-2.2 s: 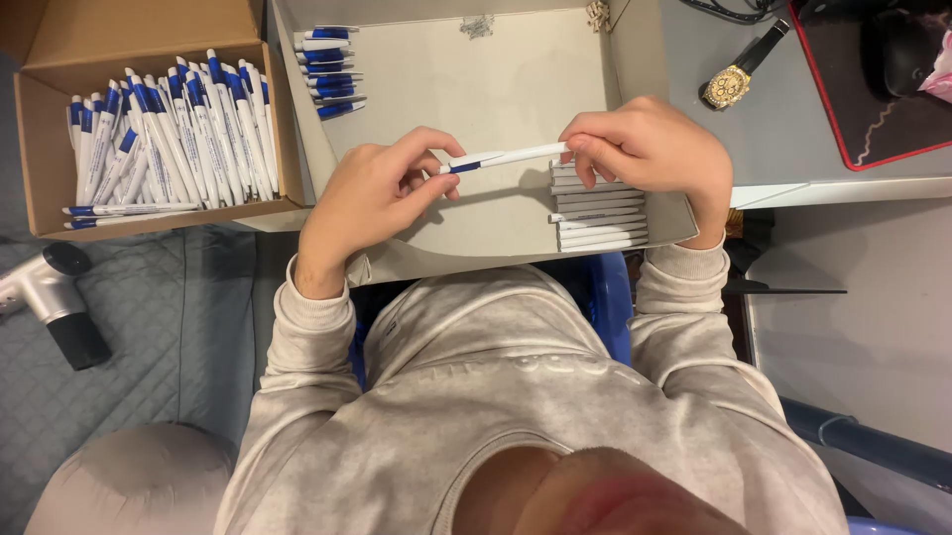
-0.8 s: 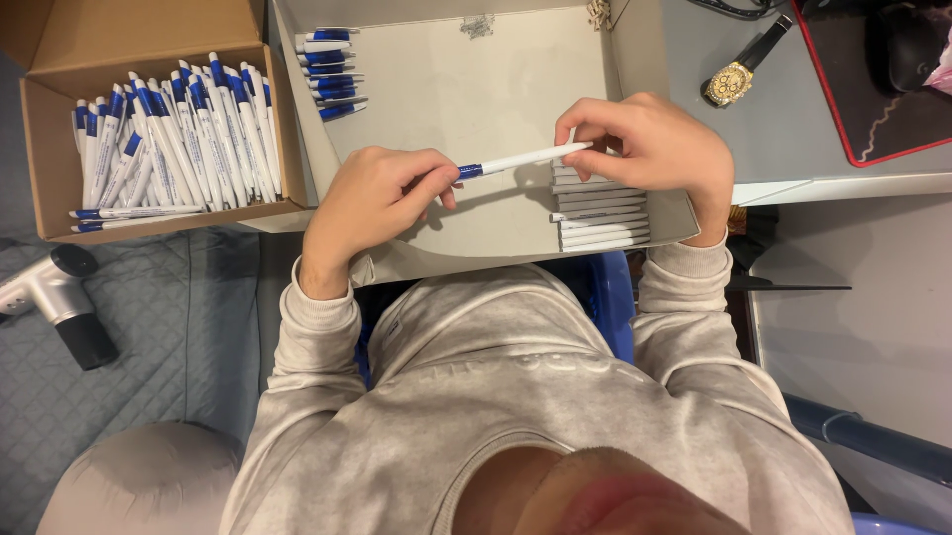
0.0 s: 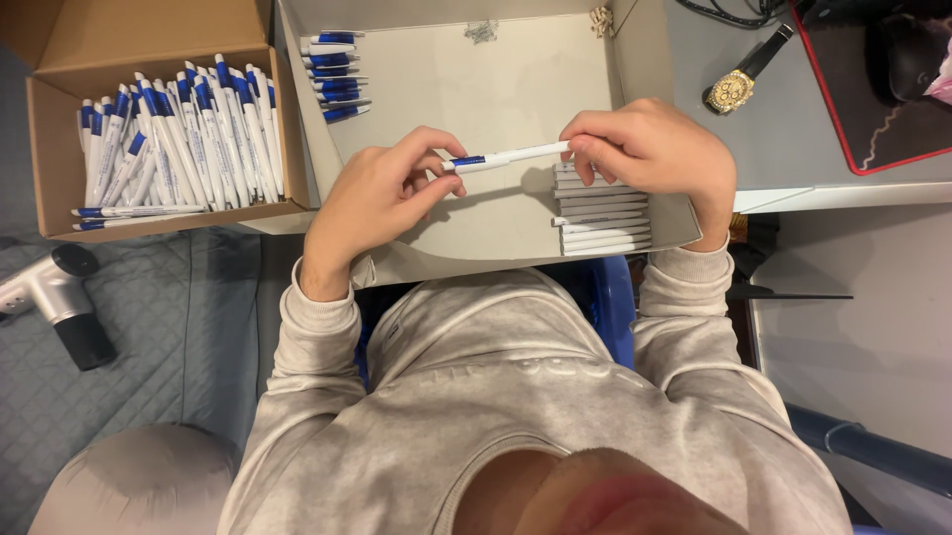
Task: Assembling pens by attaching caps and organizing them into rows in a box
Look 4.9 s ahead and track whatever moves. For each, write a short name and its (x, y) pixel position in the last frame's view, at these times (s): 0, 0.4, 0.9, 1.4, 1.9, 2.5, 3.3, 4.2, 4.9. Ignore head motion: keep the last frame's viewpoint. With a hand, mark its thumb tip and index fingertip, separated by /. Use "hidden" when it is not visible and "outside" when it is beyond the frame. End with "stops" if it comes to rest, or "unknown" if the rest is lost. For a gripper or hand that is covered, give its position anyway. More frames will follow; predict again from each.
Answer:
white pen barrel: (528, 153) (528, 156) (533, 153) (532, 154) (532, 155) (560, 187) (551, 212) (538, 201) (537, 201)
blue and white pen cap: (466, 162) (468, 167) (468, 164) (464, 164) (464, 166) (471, 201) (467, 227) (455, 217) (450, 216)
left hand: (455, 181)/(456, 161) (453, 179)/(458, 167) (451, 170)/(456, 190) (457, 176)/(470, 147) (452, 180)/(461, 158) (448, 209)/(462, 197) (484, 235)/(493, 212) (481, 224)/(472, 228) (482, 225)/(482, 195)
right hand: (577, 141)/(574, 162) (578, 139)/(582, 167) (571, 155)/(571, 149) (571, 155)/(569, 152) (581, 144)/(572, 162) (609, 184)/(593, 175) (605, 202)/(588, 207) (578, 192)/(570, 188) (570, 193)/(565, 191)

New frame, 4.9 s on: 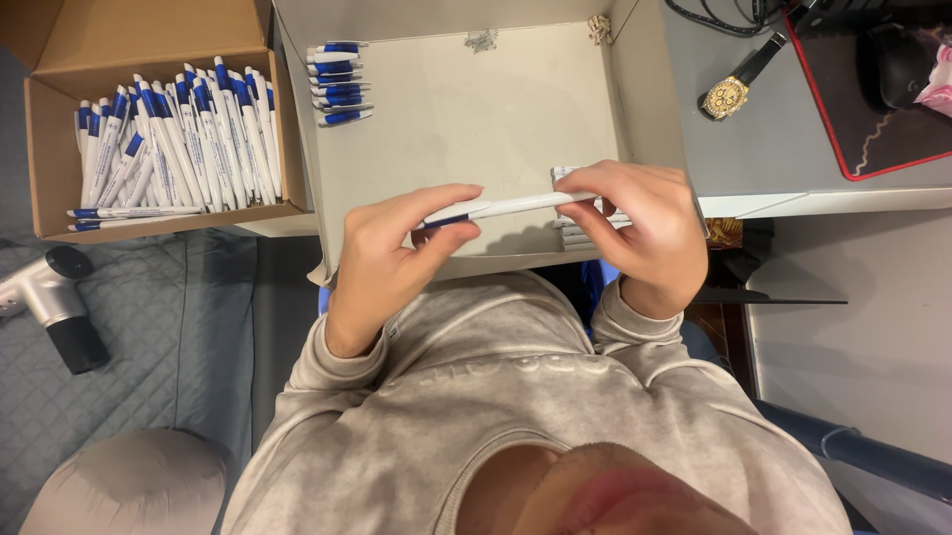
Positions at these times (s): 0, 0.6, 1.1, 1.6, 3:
white pen barrel: (533, 202) (536, 217) (543, 177) (518, 153) hidden
blue and white pen cap: (445, 217) (468, 219) (475, 179) (458, 158) (343, 174)
left hand: (477, 225)/(477, 196) (462, 228)/(478, 207) (477, 181)/(480, 169) (451, 156)/(454, 154) (346, 170)/(350, 169)
right hand: (565, 195)/(560, 193) (571, 210)/(569, 202) (528, 197)/(501, 133) (516, 159)/(483, 134) (521, 151)/(523, 163)

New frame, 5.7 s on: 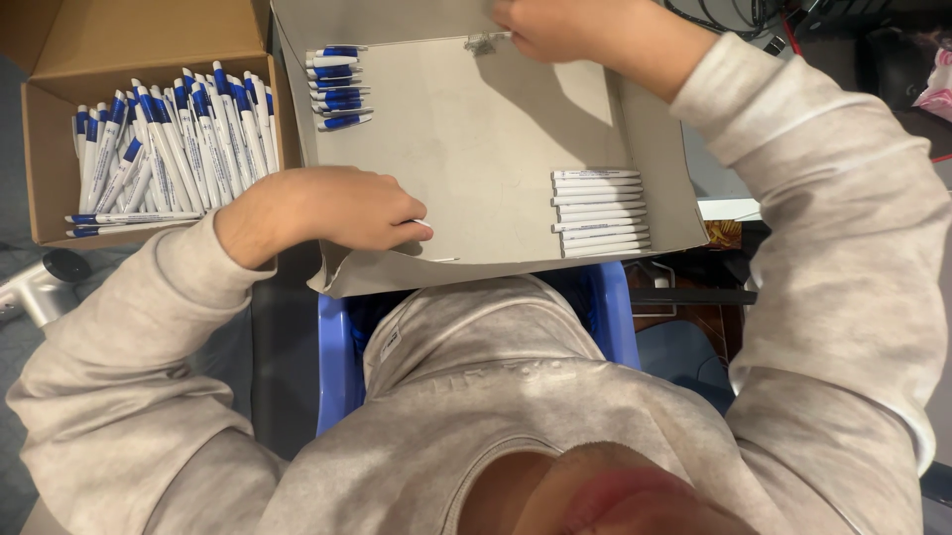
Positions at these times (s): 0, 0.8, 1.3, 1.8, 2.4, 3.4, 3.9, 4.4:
blue and white pen cap: (421, 224) (430, 181) (447, 128) (485, 142) (464, 145) hidden hidden hidden
left hand: (429, 233)/(385, 246) (431, 196)/(395, 202) (433, 133)/(443, 122) (437, 152)/(478, 128) (438, 141)/(432, 141) (326, 110)/(343, 120) (313, 104)/(335, 116) (343, 120)/(345, 128)
right hand: (518, 22)/(530, 21) (561, 163)/(559, 160) (523, 149)/(507, 145) (500, 161)/(460, 145) (493, 148)/(479, 165) (593, 43)/(590, 53) (591, 52)/(593, 59) (579, 62)/(588, 62)

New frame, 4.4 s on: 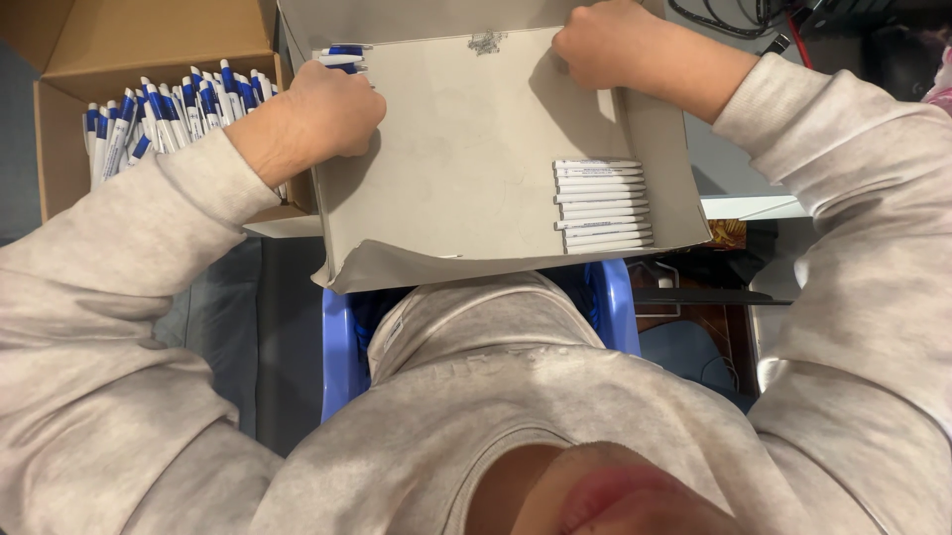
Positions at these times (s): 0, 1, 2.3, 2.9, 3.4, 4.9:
left hand: (347, 120)/(349, 127) (597, 389)/(537, 334) (595, 394)/(554, 350) (565, 394)/(516, 350) (220, 118)/(231, 181) (231, 134)/(215, 127)
right hand: (582, 62)/(591, 63) (390, 242)/(318, 239) (243, 287)/(311, 239) (302, 278)/(343, 267) (565, 157)/(578, 146) (576, 159)/(566, 163)

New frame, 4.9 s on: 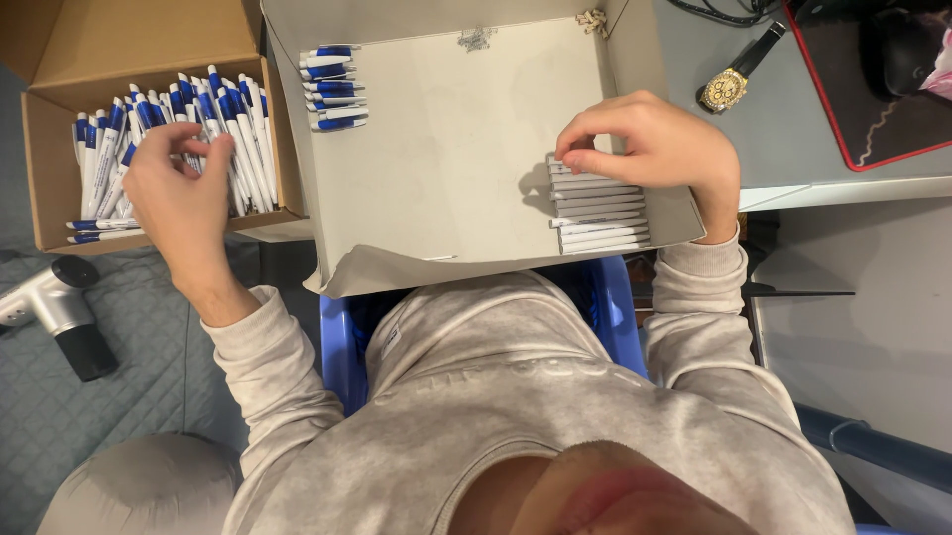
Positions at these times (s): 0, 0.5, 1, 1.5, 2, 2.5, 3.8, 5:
white pen with blue cap: hidden (204, 148) (193, 129) (147, 83) (444, 134) (516, 160) (511, 184) (511, 182)
left hand: (219, 140)/(202, 133) (233, 150)/(210, 140) (201, 143)/(181, 123) (173, 75)/(128, 76) (447, 148)/(454, 127) (497, 173)/(524, 151) (448, 206)/(454, 189) (452, 203)/(464, 188)
right hand: (569, 156)/(559, 160) (571, 157)/(559, 159) (569, 157)/(560, 158) (568, 166)/(579, 168) (569, 166)/(551, 156) (564, 173)/(560, 167) (574, 166)/(578, 189) (576, 161)/(577, 185)

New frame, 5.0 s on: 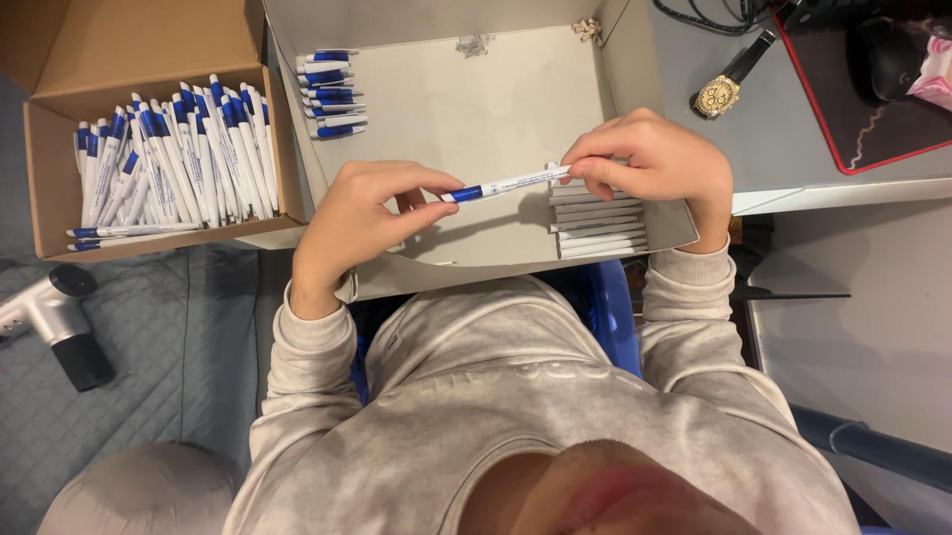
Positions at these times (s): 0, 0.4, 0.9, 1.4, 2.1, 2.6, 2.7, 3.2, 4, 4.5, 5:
left hand: (449, 205)/(460, 190) (446, 199)/(462, 194) (443, 192)/(467, 189) (455, 208)/(467, 190) (452, 197)/(468, 198) (449, 192)/(459, 205) (449, 191)/(456, 209) (448, 187)/(447, 217) (447, 193)/(461, 169) (448, 189)/(463, 180) (447, 188)/(461, 186)
right hand: (570, 163)/(572, 186) (569, 161)/(571, 185) (566, 159)/(570, 183) (570, 156)/(569, 181) (569, 157)/(567, 178) (566, 162)/(567, 179) (566, 161)/(568, 178) (564, 171)/(556, 168) (569, 154)/(571, 178) (567, 155)/(569, 178) (567, 162)/(563, 175)

